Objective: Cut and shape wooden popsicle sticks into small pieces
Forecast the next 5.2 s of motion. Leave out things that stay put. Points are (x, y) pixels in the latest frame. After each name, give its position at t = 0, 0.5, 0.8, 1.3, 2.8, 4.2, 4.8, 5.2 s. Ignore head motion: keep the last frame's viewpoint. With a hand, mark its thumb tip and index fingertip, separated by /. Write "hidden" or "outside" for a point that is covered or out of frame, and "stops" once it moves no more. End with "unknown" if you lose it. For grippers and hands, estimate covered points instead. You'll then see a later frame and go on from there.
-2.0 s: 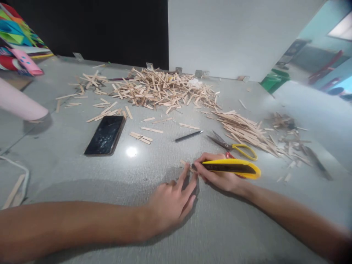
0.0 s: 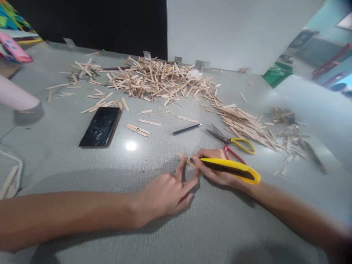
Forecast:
left hand: (189, 194)/(197, 174) (187, 192)/(195, 175) (186, 192)/(197, 175) (184, 193)/(196, 176) (188, 201)/(195, 172) stops
right hand: (193, 159)/(201, 169) (194, 159)/(204, 170) (194, 159)/(203, 170) (193, 158)/(195, 165) (193, 157)/(200, 168) (192, 157)/(197, 165) stops

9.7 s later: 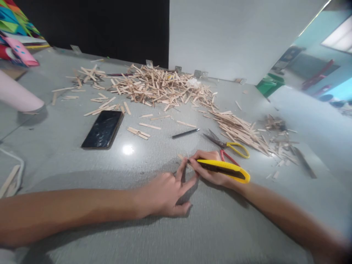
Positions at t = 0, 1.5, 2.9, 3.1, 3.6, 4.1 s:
left hand: (189, 205)/(197, 175) (187, 201)/(196, 175) (188, 201)/(196, 175) (187, 200)/(196, 175) (185, 198)/(196, 173) (184, 197)/(197, 174)
right hand: (191, 161)/(193, 168) (191, 160)/(199, 171) (190, 160)/(194, 168) (191, 161)/(196, 170) (191, 161)/(197, 170) (192, 160)/(200, 170)

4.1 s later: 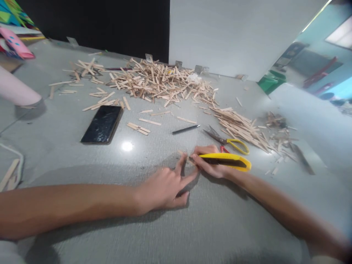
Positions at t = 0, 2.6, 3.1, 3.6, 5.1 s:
yellow utility knife: (223, 161) (236, 152) (235, 153) (234, 153) (230, 157)
wooden popsicle stick: (188, 159) (195, 169) (195, 169) (199, 164) (188, 161)
right hand: (192, 156)/(200, 166) (206, 139)/(205, 148) (205, 140)/(204, 148) (205, 140)/(204, 148) (199, 145)/(201, 154)

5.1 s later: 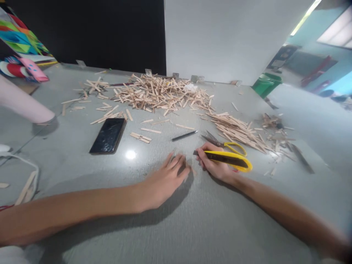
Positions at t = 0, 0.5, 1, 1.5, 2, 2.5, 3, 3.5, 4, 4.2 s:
yellow utility knife: (226, 159) (222, 163) (221, 164) (221, 164) (221, 167) (220, 170) (220, 171) (221, 171) (226, 168) (220, 168)
left hand: (167, 187)/(189, 169) (185, 187)/(194, 167) (188, 188)/(194, 167) (189, 189)/(194, 167) (192, 192)/(198, 174) (193, 192)/(199, 175) (187, 191)/(199, 174) (186, 192)/(200, 173) (188, 191)/(198, 170) (188, 191)/(197, 170)
right hand: (197, 149)/(200, 158) (191, 157)/(196, 166) (189, 158)/(194, 166) (189, 158)/(194, 166) (190, 159)/(197, 168) (190, 160)/(199, 169) (191, 160)/(202, 169) (192, 161)/(203, 169) (194, 159)/(199, 168) (190, 160)/(197, 168)

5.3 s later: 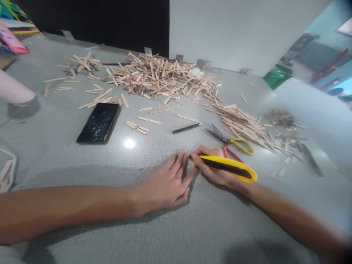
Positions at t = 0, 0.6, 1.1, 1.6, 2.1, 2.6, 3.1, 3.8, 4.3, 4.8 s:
yellow utility knife: (226, 166) (227, 162) (226, 162) (225, 162) (224, 164) (198, 218) (192, 186) (202, 155) (230, 156) (228, 176)
wooden popsicle stick: (191, 161) (188, 162) (188, 162) (188, 162) (188, 162) hidden hidden (185, 162) (189, 172) (196, 158)
left hand: (188, 188)/(198, 164) (182, 138)/(186, 137) (166, 108)/(179, 140) (164, 108)/(177, 134) (175, 130)/(179, 127) (180, 129)/(190, 155) (189, 138)/(200, 148) (184, 159)/(182, 162) (177, 164)/(177, 166) (192, 142)/(190, 138)
right hand: (192, 156)/(195, 164) (193, 152)/(198, 162) (192, 153)/(198, 163) (193, 154)/(197, 164) (193, 155)/(197, 164) (188, 176)/(161, 178) (203, 160)/(184, 141) (214, 143)/(204, 116) (212, 135)/(207, 119) (198, 158)/(203, 167)

